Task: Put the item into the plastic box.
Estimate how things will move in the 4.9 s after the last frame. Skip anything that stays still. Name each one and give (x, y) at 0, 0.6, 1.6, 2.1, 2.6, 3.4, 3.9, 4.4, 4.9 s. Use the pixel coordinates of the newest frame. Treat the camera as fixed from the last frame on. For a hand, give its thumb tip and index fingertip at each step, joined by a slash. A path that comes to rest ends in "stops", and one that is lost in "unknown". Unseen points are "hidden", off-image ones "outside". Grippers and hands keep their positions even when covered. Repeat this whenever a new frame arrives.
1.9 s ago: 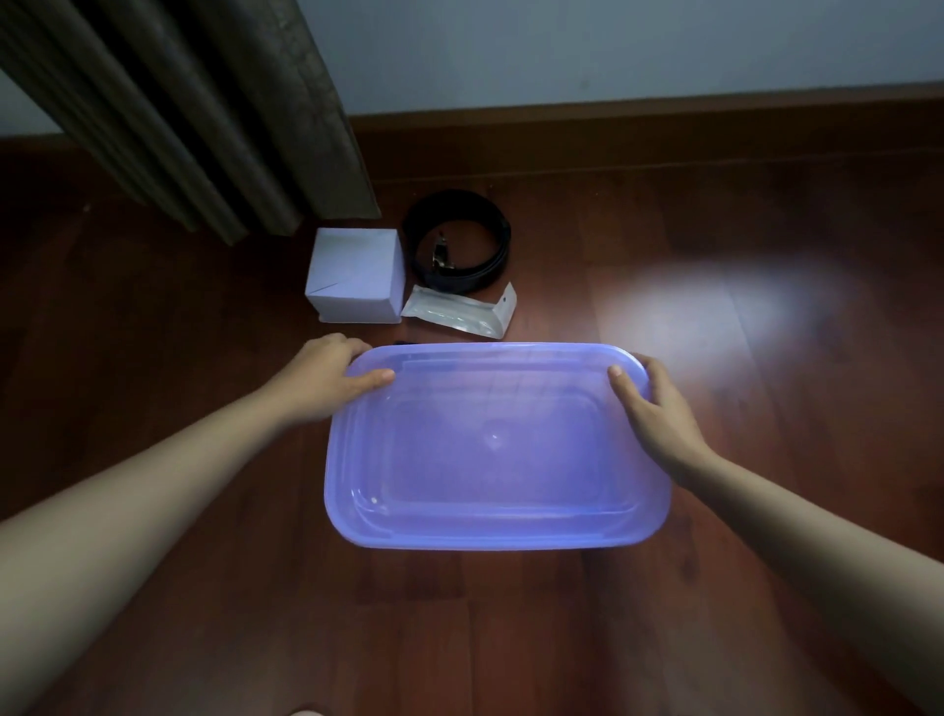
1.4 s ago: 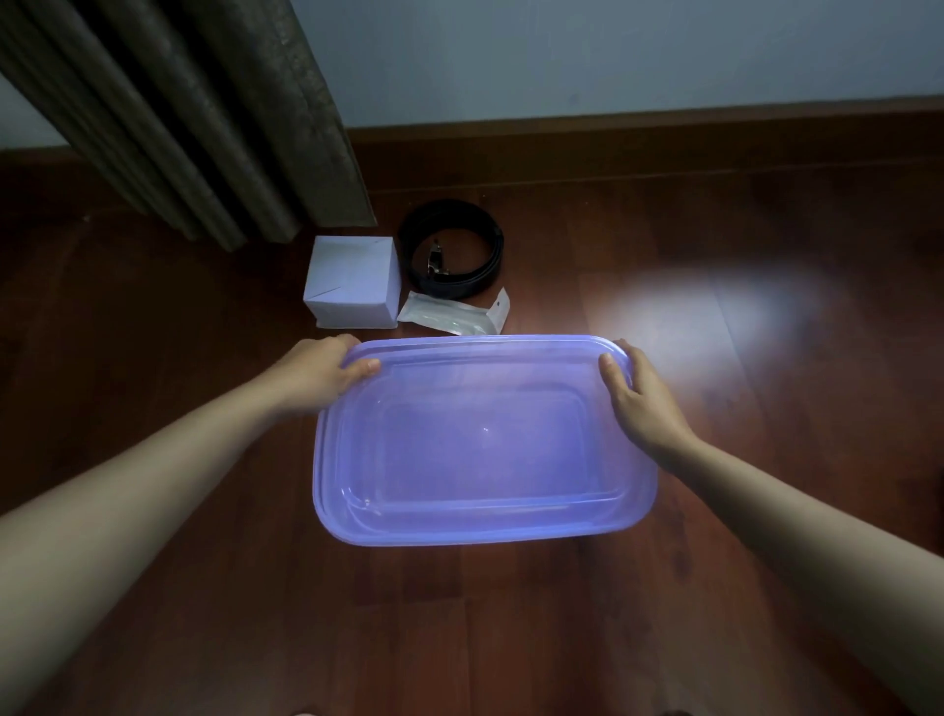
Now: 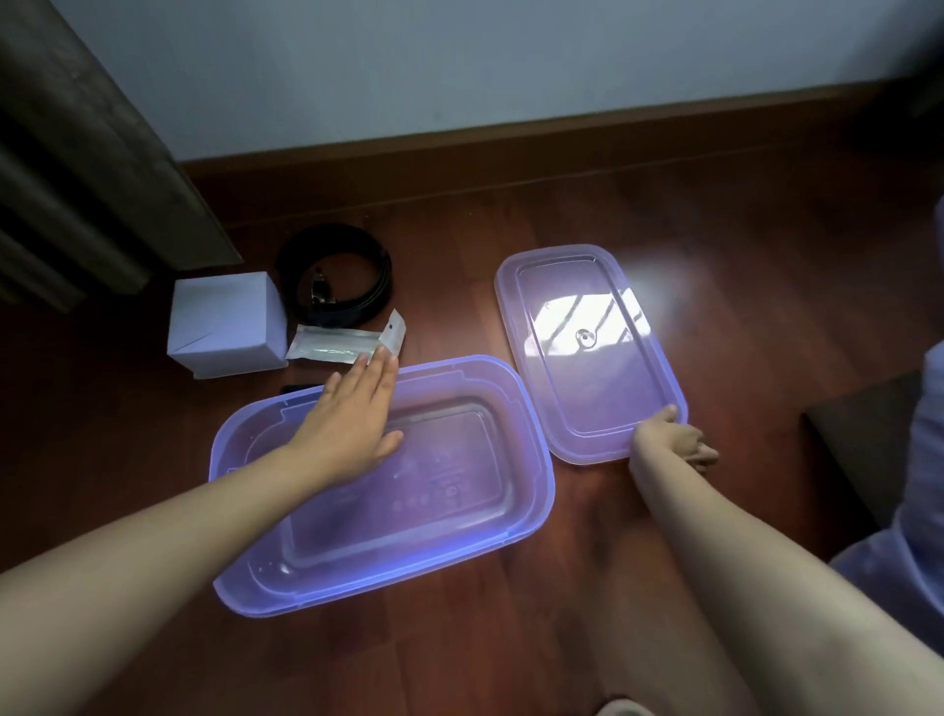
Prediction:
white cardboard box: (227, 323) (227, 323) (227, 323) (206, 356) (212, 367) (229, 344) (332, 452) (318, 477) (322, 464)
left hand: (403, 421)/(390, 348) (407, 408)/(390, 360) (210, 358)/(163, 369) (194, 384)/(170, 376) (191, 397)/(175, 391) (215, 418)/(208, 345) (337, 509)/(320, 476) (374, 518)/(362, 490) (335, 530)/(351, 436)
right hand: (680, 412)/(690, 440) (489, 400)/(482, 356) (515, 398)/(486, 355) (517, 395)/(487, 353) (517, 397)/(488, 355) (510, 397)/(484, 357) (491, 386)/(488, 340) (506, 386)/(502, 373) (509, 385)/(501, 371)

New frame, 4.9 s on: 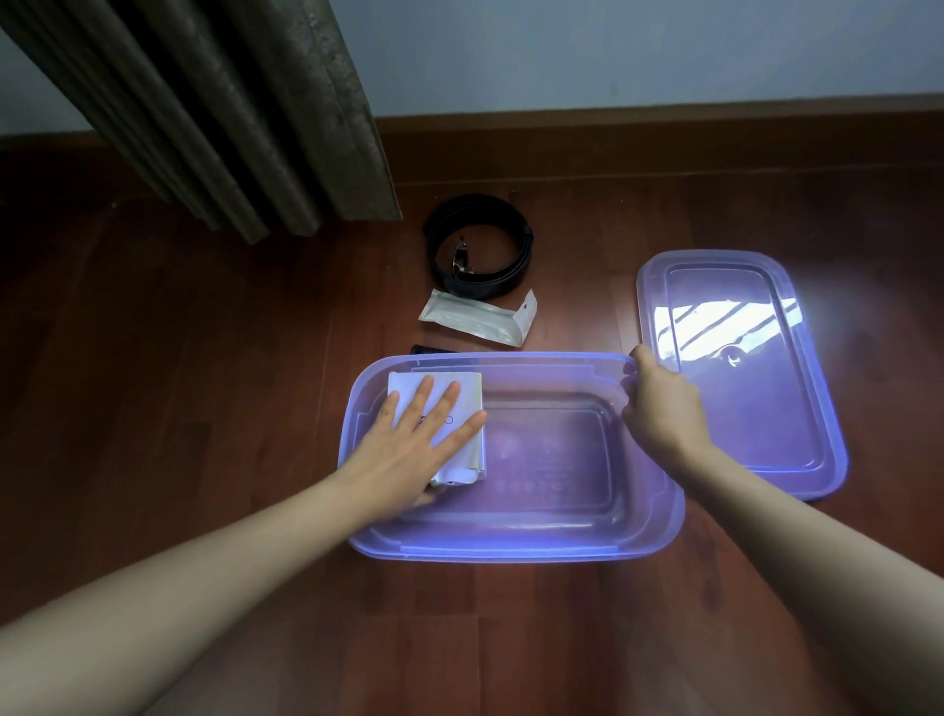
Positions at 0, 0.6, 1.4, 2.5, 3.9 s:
coiled black belt: (478, 245) (478, 245) (481, 235) (570, 452) (567, 453)
white and clear sealed packet: (478, 317) (478, 317) (478, 317) (478, 317) (532, 307)
left hand: (437, 493)/(471, 407) (479, 269)/(475, 239) (453, 247)/(432, 221) (514, 408)/(540, 375) (515, 313)/(543, 297)
right hand: (640, 391)/(634, 374) (645, 393)/(635, 374) (645, 393)/(637, 375) (619, 355)/(609, 369) (664, 332)/(604, 353)

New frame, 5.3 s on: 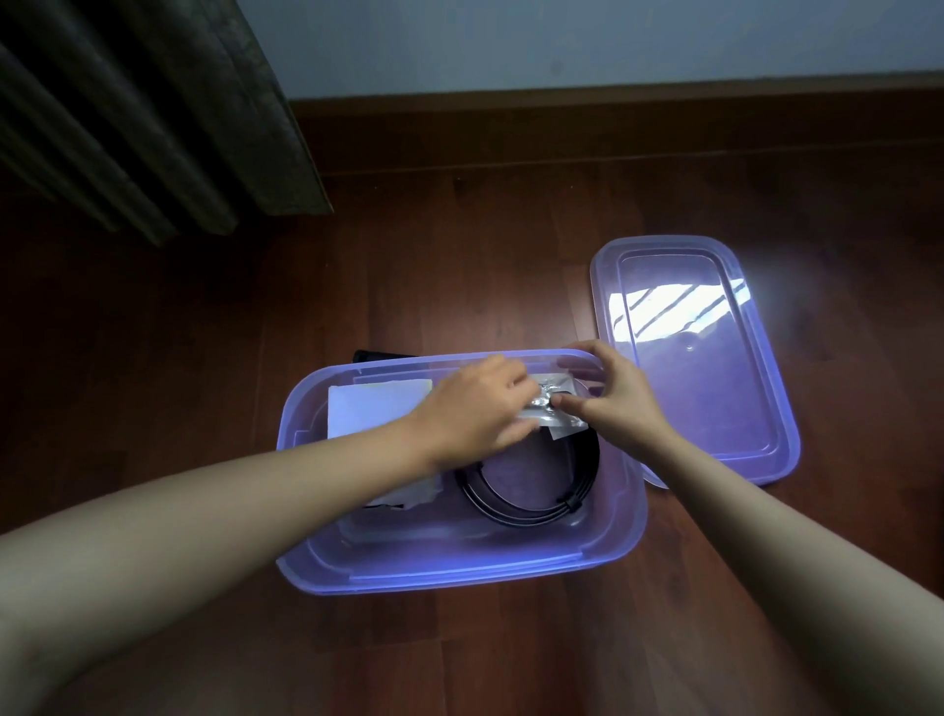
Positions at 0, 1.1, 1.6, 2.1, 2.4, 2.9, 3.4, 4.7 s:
purple plastic lid: (690, 348) (690, 348) (690, 348) (690, 348) (690, 348) (688, 304) (636, 236) (460, 454)
white and clear sealed packet: (540, 400) (513, 401) stops
small black cylindrical item: (385, 356) (422, 273) (541, 453) (538, 463) stops
left hand: (520, 391)/(512, 388) (422, 292)/(419, 258) (522, 468)/(521, 445) (595, 519)/(585, 464) (563, 593)/(579, 516) (600, 499)/(591, 426) (399, 217)/(452, 251) (303, 394)/(298, 366)
right hand: (551, 397)/(562, 358) (550, 397)/(562, 362) (550, 398)/(564, 361) (670, 337)/(671, 346) (725, 436)/(753, 492) (748, 420)/(767, 438) (739, 343)/(722, 332) (598, 390)/(605, 355)

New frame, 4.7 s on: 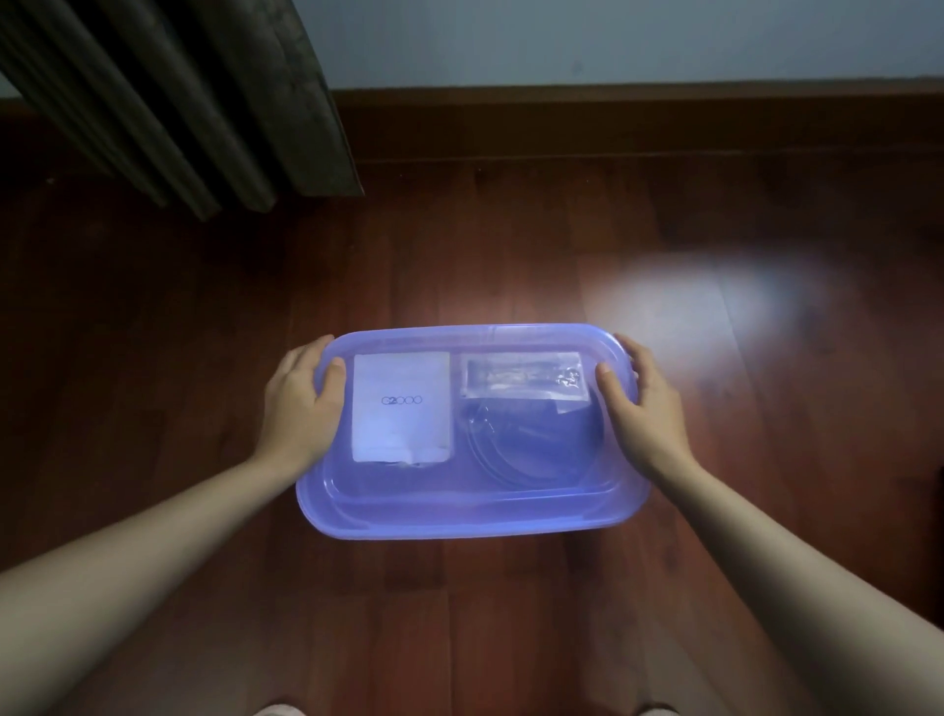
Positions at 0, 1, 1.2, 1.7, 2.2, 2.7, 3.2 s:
purple plastic box: (472, 435) (472, 435) (473, 440) (394, 347) outside outside outside
purple plastic lid: (472, 425) (475, 420) (473, 424) (404, 334) (16, 301) outside outside
white cardboard box: (401, 407) (401, 407) (401, 407) (325, 329) outside outside outside
coiled black belt: (531, 428) (531, 428) (531, 428) (460, 337) (48, 283) outside (10, 227)
white and clear sealed packet: (524, 376) (524, 376) (524, 376) (453, 289) (48, 222) outside (12, 190)
small black cylindrical item: (538, 435) (538, 435) (538, 435) (467, 346) (66, 286) hidden hidden
left hand: (333, 359)/(327, 334) (323, 355)/(327, 380) (344, 450)/(345, 450) (247, 363)/(255, 371) outside outside outside
right hand: (603, 367)/(612, 335) (620, 353)/(628, 353) (611, 412)/(589, 406) (501, 333)/(504, 319) (96, 262)/(151, 238) outside/(51, 193) (27, 220)/(85, 218)

